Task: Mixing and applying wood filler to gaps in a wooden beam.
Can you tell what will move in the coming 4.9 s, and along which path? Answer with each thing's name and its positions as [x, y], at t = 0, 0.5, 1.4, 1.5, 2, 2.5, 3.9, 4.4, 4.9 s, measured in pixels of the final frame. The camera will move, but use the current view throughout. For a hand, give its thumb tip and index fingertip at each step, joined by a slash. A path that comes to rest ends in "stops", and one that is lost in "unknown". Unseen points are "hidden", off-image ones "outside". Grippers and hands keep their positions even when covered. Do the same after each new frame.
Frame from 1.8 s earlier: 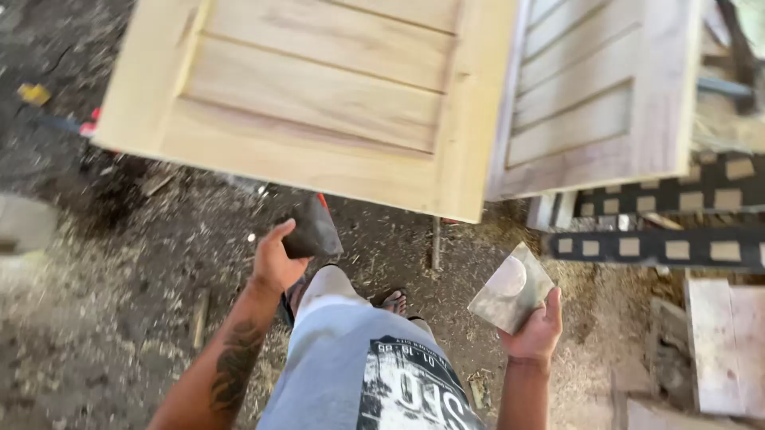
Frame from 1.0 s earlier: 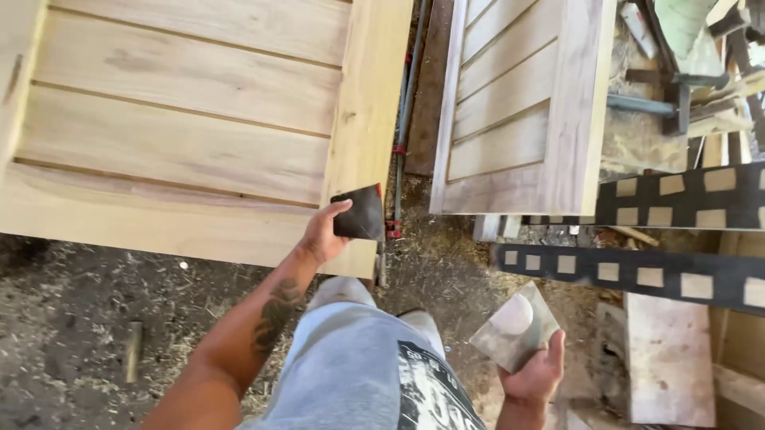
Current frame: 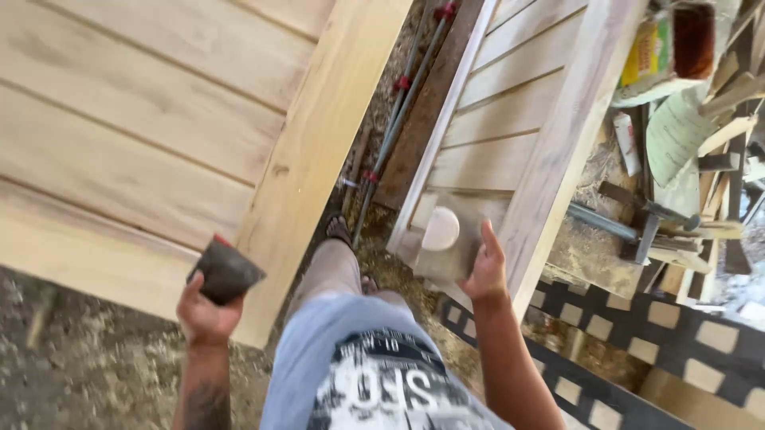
small dark metal scraper: [225, 271] [189, 147] outside outside outside outside outside outside outside
larger metal plate for holding filler: [452, 239] [464, 134] outside outside outside outside outside outside outside
left hand: [197, 282]/[214, 246] [152, 147]/[175, 129] outside outside outside outside outside outside outside
right hand: [489, 223]/[462, 212] [508, 119]/[474, 115] outside outside outside outside outside outside outside

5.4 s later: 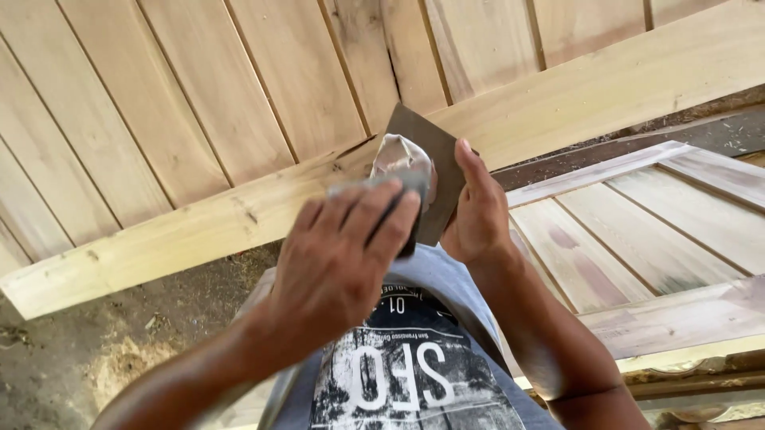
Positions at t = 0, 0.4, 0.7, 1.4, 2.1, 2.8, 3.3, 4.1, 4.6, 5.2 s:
small dark metal scraper: [388, 205] [383, 204] [381, 230] [367, 222] [345, 215] [266, 157] [289, 128] [376, 187] [302, 124] [323, 183]
larger metal plate for holding filler: [416, 167] [414, 166] [410, 156] [405, 166] [405, 165] [426, 167] [421, 185] [415, 138] [419, 163] [437, 140]
left hand: [384, 236]/[407, 195] [384, 235]/[408, 191] [383, 264]/[404, 221] [340, 247]/[377, 210] [362, 248]/[373, 251] [239, 166]/[252, 115] [259, 124]/[276, 87] [361, 179]/[382, 153] [285, 164]/[282, 104] [355, 233]/[335, 213]
right hand: [471, 141]/[430, 136] [462, 140]/[415, 140] [465, 129]/[423, 125] [462, 119]/[413, 120] [458, 107]/[395, 122] [480, 96]/[415, 115] [469, 102]/[418, 121] [428, 89]/[405, 108] [444, 91]/[400, 100] [487, 75]/[430, 84]

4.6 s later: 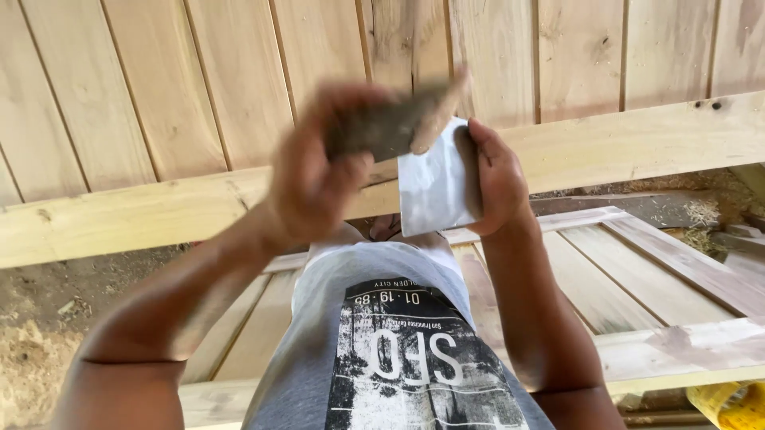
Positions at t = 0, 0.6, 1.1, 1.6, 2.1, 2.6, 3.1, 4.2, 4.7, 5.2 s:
small dark metal scraper: [388, 123] [378, 177] [357, 197] [401, 199] [400, 206] [389, 198] [376, 182] [383, 184] [396, 215] [382, 181]
larger metal plate for holding filler: [439, 179] [469, 162] [463, 132] [417, 144] [411, 152] [405, 157] [401, 152] [401, 169] stops
left hand: [362, 153]/[377, 103] [393, 227]/[386, 205] [336, 203]/[353, 166] [397, 231]/[421, 188] [399, 237]/[418, 193] [401, 229]/[414, 187] [400, 224]/[402, 173] [395, 218]/[400, 171] [404, 252]/[422, 204] [391, 223]/[405, 178]
right hand: [473, 123]/[434, 123] [520, 117]/[473, 114] [527, 118]/[493, 99] [488, 141]/[448, 123] [477, 149]/[440, 121] [464, 164]/[424, 139] [460, 169]/[425, 158] [459, 172]/[420, 143] [473, 150]/[424, 133] [460, 153]/[414, 144]

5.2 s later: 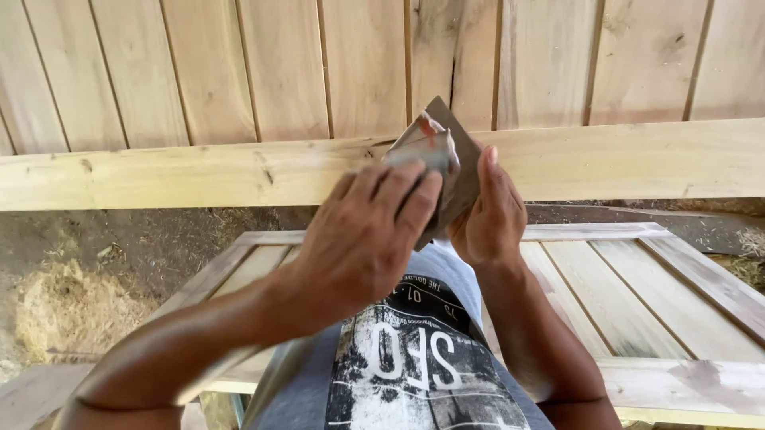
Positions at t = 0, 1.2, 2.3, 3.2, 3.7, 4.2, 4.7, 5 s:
small dark metal scraper: [409, 177] [409, 214] [423, 218] [310, 134] [361, 119] [388, 157] [411, 183] [401, 188]
larger metal plate for holding filler: [436, 161] [437, 167] [461, 166] [475, 178] [464, 199] [444, 194] [448, 153] [456, 130]
left hand: [413, 221]/[433, 176] [405, 254]/[432, 208] [398, 265]/[430, 238] [294, 142]/[312, 104] [334, 112]/[360, 82] [364, 150]/[386, 124] [392, 172]/[417, 151] [373, 169]/[410, 149]
right hand: [496, 154]/[448, 139] [505, 144]/[463, 138] [526, 120]/[453, 125] [564, 108]/[483, 116] [541, 136]/[491, 137] [474, 125]/[438, 134] [481, 107]/[433, 116] [503, 87]/[462, 99]

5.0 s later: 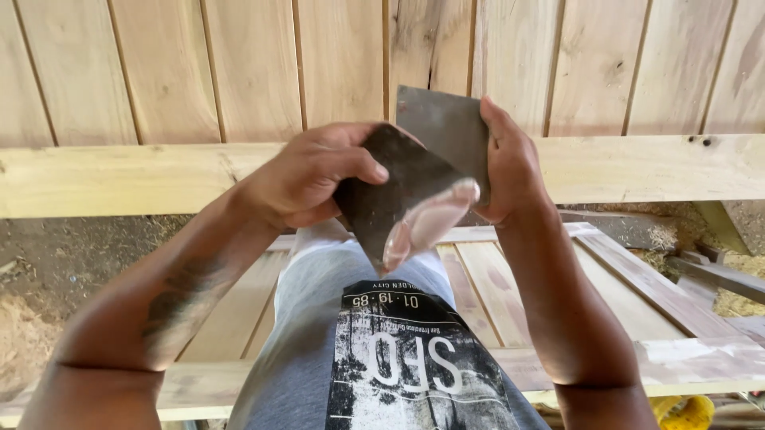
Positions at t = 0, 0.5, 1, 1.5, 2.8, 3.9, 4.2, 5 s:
small dark metal scraper: [406, 193] [460, 196] [360, 179] [286, 213] [395, 152] [400, 134] [391, 125] [427, 150]
larger metal plate for holding filler: [445, 137] [445, 129] [456, 165] [357, 125] [411, 113] [413, 112] [415, 119] [426, 106]
left hand: [380, 175]/[414, 155] [445, 258]/[464, 236] [365, 228]/[373, 218] [267, 244]/[289, 186] [419, 196]/[415, 144] [412, 170]/[405, 108] [408, 165]/[400, 105] [398, 178]/[430, 130]
right hand: [489, 98]/[451, 108] [497, 125]/[455, 127] [516, 121]/[469, 114] [433, 107]/[378, 82] [482, 99]/[424, 89] [480, 96]/[421, 88] [475, 98]/[415, 95] [491, 43]/[422, 61]

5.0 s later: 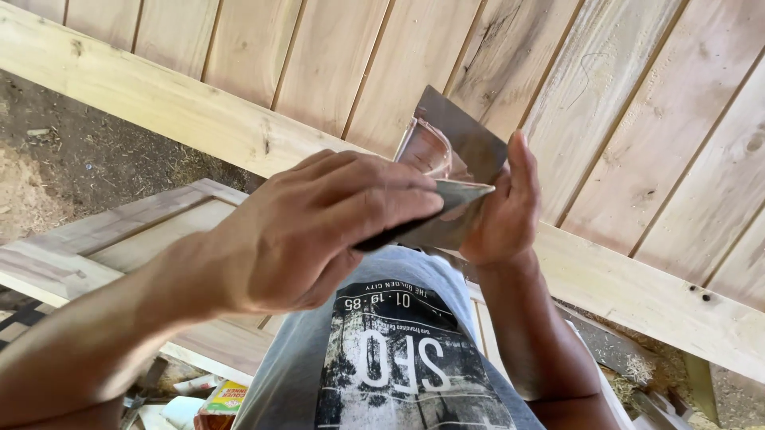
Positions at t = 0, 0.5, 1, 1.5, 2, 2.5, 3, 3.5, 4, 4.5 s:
small dark metal scraper: [418, 209] [391, 189] [303, 135] [358, 129] [386, 168] [401, 202] [424, 165] [360, 176] [363, 181] [370, 184]
larger metal plate for holding filler: [448, 165] [447, 174] [457, 180] [442, 193] [424, 186] [439, 148] [436, 182] [455, 172] [427, 140] [416, 150]
left hand: [387, 221]/[426, 195] [388, 235]/[404, 234] [295, 145]/[306, 110] [333, 128]/[366, 97] [366, 166]/[388, 137] [383, 192]/[419, 168] [409, 196]/[411, 176] [373, 232]/[365, 212] [341, 205]/[360, 165] [381, 227]/[396, 185]
right hand: [524, 137]/[460, 127] [528, 116]/[435, 124] [543, 112]/[463, 117] [496, 120]/[449, 134] [446, 128]/[414, 134] [476, 104]/[445, 118] [476, 129]/[441, 127] [502, 128]/[460, 121] [510, 122]/[452, 100] [489, 152]/[438, 126]

